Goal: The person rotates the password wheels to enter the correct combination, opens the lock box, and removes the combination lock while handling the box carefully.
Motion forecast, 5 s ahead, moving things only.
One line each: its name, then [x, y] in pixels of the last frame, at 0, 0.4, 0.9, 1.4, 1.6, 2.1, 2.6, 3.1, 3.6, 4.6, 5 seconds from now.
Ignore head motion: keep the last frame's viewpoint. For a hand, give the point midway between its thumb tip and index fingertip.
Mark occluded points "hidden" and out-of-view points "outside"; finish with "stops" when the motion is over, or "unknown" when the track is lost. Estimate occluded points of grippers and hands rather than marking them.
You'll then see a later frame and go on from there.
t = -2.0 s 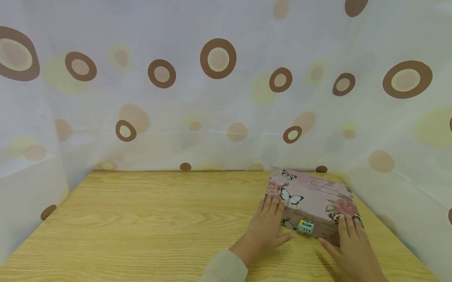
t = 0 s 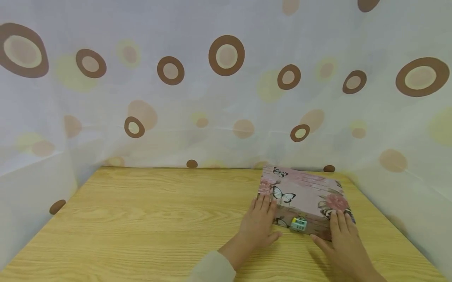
pink butterfly-patterned tin box: [304, 197] [297, 196] [285, 195] [279, 195] [276, 195] [270, 195] [261, 195] [255, 195] [249, 195] [242, 198] [240, 199]
small light-blue combination lock: [299, 224] [291, 223] [280, 220] [274, 221] [272, 220] [266, 220] [259, 221] [253, 222] [248, 222] [241, 226] [239, 227]
left hand: [282, 212] [274, 212] [263, 211] [257, 212] [254, 212] [249, 213] [241, 214] [236, 216] [231, 218] [224, 222] [222, 224]
right hand: [324, 221] [315, 219] [304, 216] [299, 215] [296, 215] [291, 213] [283, 213] [277, 213] [273, 213] unknown

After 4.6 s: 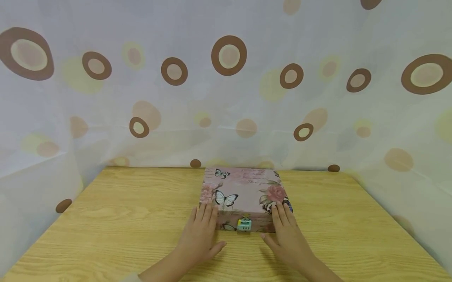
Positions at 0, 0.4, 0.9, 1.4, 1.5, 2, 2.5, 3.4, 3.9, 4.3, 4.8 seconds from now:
left hand: [227, 221] [225, 222] [224, 224] [222, 225] [222, 225] [222, 225] [224, 225] [236, 238] [242, 233] stops

